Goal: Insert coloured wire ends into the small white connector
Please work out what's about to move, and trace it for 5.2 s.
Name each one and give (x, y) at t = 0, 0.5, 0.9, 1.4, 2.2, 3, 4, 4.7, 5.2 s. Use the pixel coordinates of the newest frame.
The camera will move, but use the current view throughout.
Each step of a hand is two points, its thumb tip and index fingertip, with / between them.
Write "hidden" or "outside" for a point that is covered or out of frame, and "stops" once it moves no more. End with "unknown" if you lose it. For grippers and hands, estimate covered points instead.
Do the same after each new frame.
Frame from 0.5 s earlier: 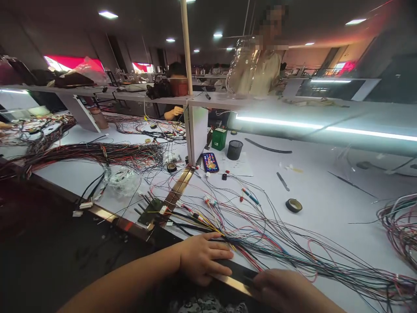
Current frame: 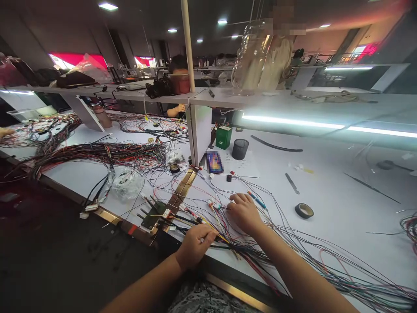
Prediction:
small white and teal connector: (214, 205) (232, 205) (226, 199) (244, 175) (217, 204) (216, 220) stops
white connector with red and yellow wires: hidden hidden (211, 196) (203, 202) hidden (212, 201) stops
left hand: (216, 236)/(220, 241) (217, 201)/(219, 198) (214, 193)/(215, 191) (207, 200)/(207, 196) (214, 199)/(218, 199) (214, 224)/(217, 216) (223, 238)/(222, 242) (225, 240)/(223, 244) (202, 214)/(206, 223)
right hand: (230, 210)/(229, 209) (242, 213)/(239, 213) (238, 204)/(232, 201) (250, 184)/(246, 182) (234, 215)/(228, 215) (234, 245)/(225, 225) (235, 243)/(236, 244) (235, 243)/(236, 245) (232, 240)/(224, 229)

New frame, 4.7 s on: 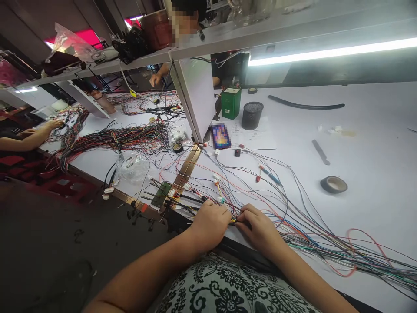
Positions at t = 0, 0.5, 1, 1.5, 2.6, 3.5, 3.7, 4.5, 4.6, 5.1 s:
small white and teal connector: (222, 201) (222, 201) (205, 209) (209, 208) (211, 210) (203, 217) (204, 218) (213, 216) (217, 209) (200, 185)
left hand: (227, 220)/(225, 224) (197, 198)/(204, 206) (199, 211)/(205, 205) (203, 207)/(202, 198) (207, 212)/(208, 205) (204, 218)/(203, 210) (204, 220)/(204, 212) (216, 219)/(223, 209) (216, 206)/(222, 205) (204, 186)/(205, 182)
right hand: (239, 222)/(240, 225) (233, 222)/(224, 212) (214, 209)/(208, 201) (213, 202)/(210, 202) (217, 211)/(219, 215) (214, 216)/(212, 217) (214, 218)/(213, 221) (228, 220)/(219, 208) (239, 218)/(228, 207) (317, 222)/(307, 208)

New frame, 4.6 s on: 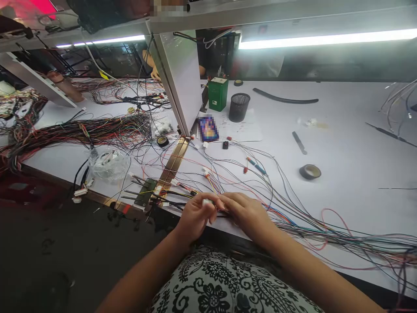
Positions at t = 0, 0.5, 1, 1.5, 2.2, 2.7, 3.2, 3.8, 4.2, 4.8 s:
small white and teal connector: (207, 203) (190, 180) (192, 179) (185, 194) (185, 215) (192, 217) (203, 221) (210, 209) (203, 207) (191, 205)
thin dark wire: hidden hidden hidden hidden (284, 181) (305, 205) (348, 164) (238, 213) (233, 214) (222, 216)
left hand: (208, 200)/(213, 198) (192, 180)/(194, 177) (190, 182)/(193, 178) (187, 197)/(188, 190) (188, 222)/(188, 215) (195, 226)/(194, 217) (208, 229)/(206, 222) (227, 206)/(224, 216) (210, 205)/(204, 213) (197, 204)/(199, 197)
right hand: (229, 210)/(218, 200) (299, 207)/(291, 194) (307, 216)/(299, 207) unknown

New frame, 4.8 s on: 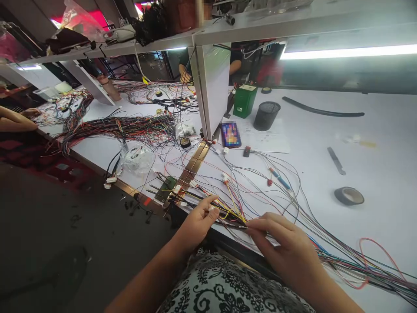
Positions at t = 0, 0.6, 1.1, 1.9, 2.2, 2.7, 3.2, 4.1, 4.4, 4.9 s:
small white and teal connector: (212, 209) (229, 218) (231, 220) (235, 224) (234, 221) (227, 216) (232, 231) (220, 214) stops
left hand: (219, 209)/(220, 201) (224, 212)/(234, 215) (228, 219)/(234, 217) (232, 224)/(237, 221) (232, 219)/(238, 219) (220, 207)/(231, 218) (238, 235)/(241, 231) (216, 206)/(225, 208) (217, 207)/(223, 213) (217, 207)/(224, 213)
right hand: (253, 230)/(249, 230) (243, 227)/(242, 231) (248, 226)/(247, 230) (247, 229)/(244, 231) (244, 226)/(243, 229) (247, 227)/(245, 228) (247, 233)/(253, 246) (254, 237)/(246, 225) (252, 243)/(242, 233) (253, 242)/(242, 235)

